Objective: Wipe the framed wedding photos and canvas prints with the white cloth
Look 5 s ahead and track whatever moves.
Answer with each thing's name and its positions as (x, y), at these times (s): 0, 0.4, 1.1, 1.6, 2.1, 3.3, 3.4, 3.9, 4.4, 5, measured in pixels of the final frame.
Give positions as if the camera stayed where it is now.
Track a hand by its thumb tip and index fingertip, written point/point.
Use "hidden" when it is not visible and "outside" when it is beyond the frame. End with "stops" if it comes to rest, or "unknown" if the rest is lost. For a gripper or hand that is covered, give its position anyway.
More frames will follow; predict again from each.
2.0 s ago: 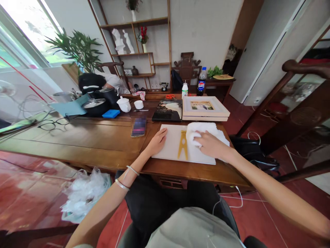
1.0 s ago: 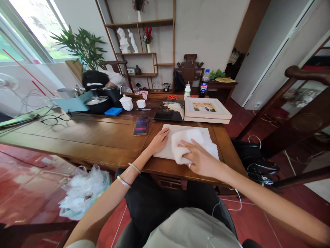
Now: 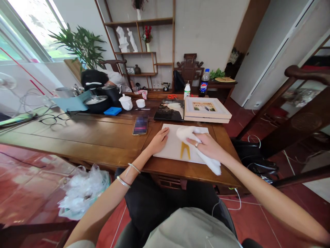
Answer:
white cloth: (196, 145) (189, 134) (184, 131) (190, 132) (191, 153) (208, 153) (210, 161) (207, 131) (209, 149) (211, 163)
right hand: (188, 142)/(186, 144) (181, 147)/(176, 143) (174, 143)/(171, 140) (180, 144)/(176, 141) (175, 160)/(173, 157) (211, 169)/(203, 170) (217, 179)/(206, 181) (202, 140)/(197, 137) (211, 160)/(200, 157) (215, 178)/(200, 175)

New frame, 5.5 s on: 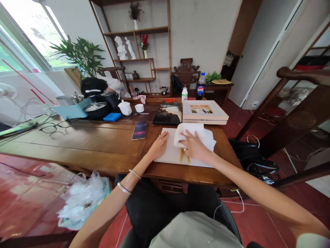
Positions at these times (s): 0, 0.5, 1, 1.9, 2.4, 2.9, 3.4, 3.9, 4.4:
white cloth: (194, 136) (190, 139) (184, 150) (188, 155) (181, 142) (185, 138) (182, 132) (207, 150) (205, 134)
right hand: (187, 150)/(179, 145) (191, 154)/(180, 152) (174, 168)/(168, 162) (190, 177)/(178, 171) (174, 157)/(169, 153) (176, 136)/(176, 136) (173, 127)/(174, 129) (209, 161)/(204, 161) (201, 140)/(195, 137)

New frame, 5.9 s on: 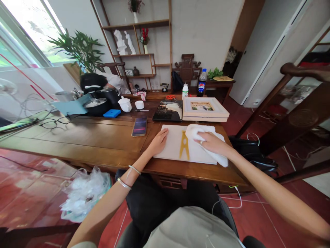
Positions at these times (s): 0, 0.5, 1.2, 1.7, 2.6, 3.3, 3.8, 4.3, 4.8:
white cloth: (205, 139) (193, 140) (191, 133) (189, 134) (188, 132) (187, 142) (187, 144) (176, 128) (202, 131)
right hand: (198, 141)/(195, 142) (194, 158)/(184, 157) (187, 146)/(179, 145) (186, 143)/(182, 146) (181, 144)/(176, 141) (180, 155)/(174, 150) (178, 159)/(173, 154) (168, 124)/(170, 126) (191, 129)/(191, 131)

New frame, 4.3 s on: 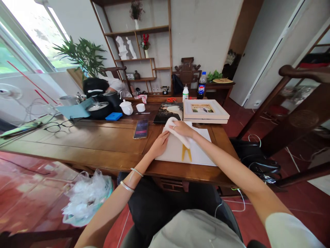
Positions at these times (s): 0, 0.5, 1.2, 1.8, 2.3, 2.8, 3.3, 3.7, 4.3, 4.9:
white cloth: (177, 130) (203, 133) (207, 135) (210, 157) (206, 136) (206, 142) (199, 151) (193, 132) (193, 141) (185, 148)
right hand: (170, 126)/(171, 129) (193, 131)/(192, 133) (200, 142)/(199, 141) (220, 168)/(211, 171) (201, 143)/(198, 142) (197, 139)/(198, 142) (203, 168)/(192, 168) (187, 142)/(180, 139) (190, 154)/(183, 154) (178, 164)/(172, 161)

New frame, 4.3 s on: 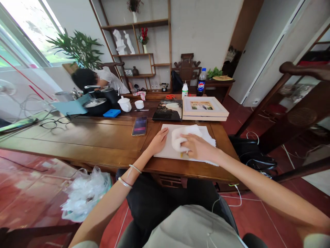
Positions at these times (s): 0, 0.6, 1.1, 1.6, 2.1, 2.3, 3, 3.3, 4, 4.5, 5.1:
white cloth: (192, 138) (184, 144) (189, 134) (187, 132) (176, 127) (192, 127) (207, 142) (205, 131) (205, 130) (210, 154) (206, 137)
right hand: (189, 151)/(182, 150) (176, 160)/(170, 157) (180, 147)/(176, 145) (182, 145)/(178, 144) (165, 123)/(167, 125) (182, 123)/(183, 125) (202, 149)/(201, 147) (201, 138)/(195, 136) (196, 140)/(194, 138) (203, 173)/(202, 173) (197, 147)/(196, 146)

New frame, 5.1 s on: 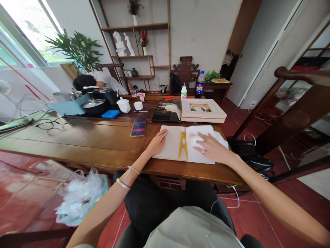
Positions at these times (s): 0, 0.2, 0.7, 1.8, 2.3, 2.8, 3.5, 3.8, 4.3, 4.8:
white cloth: (204, 138) (209, 159) (199, 132) (192, 144) (188, 130) (186, 146) (177, 129) (200, 132) (208, 150) (205, 138)
right hand: (195, 148)/(195, 147) (202, 177)/(200, 177) (186, 130)/(186, 131) (181, 162)/(178, 162) (174, 135)/(174, 136) (172, 161)/(173, 158) (166, 122)/(169, 127) (187, 125)/(189, 132) (201, 163)/(204, 163) (195, 146)/(198, 148)

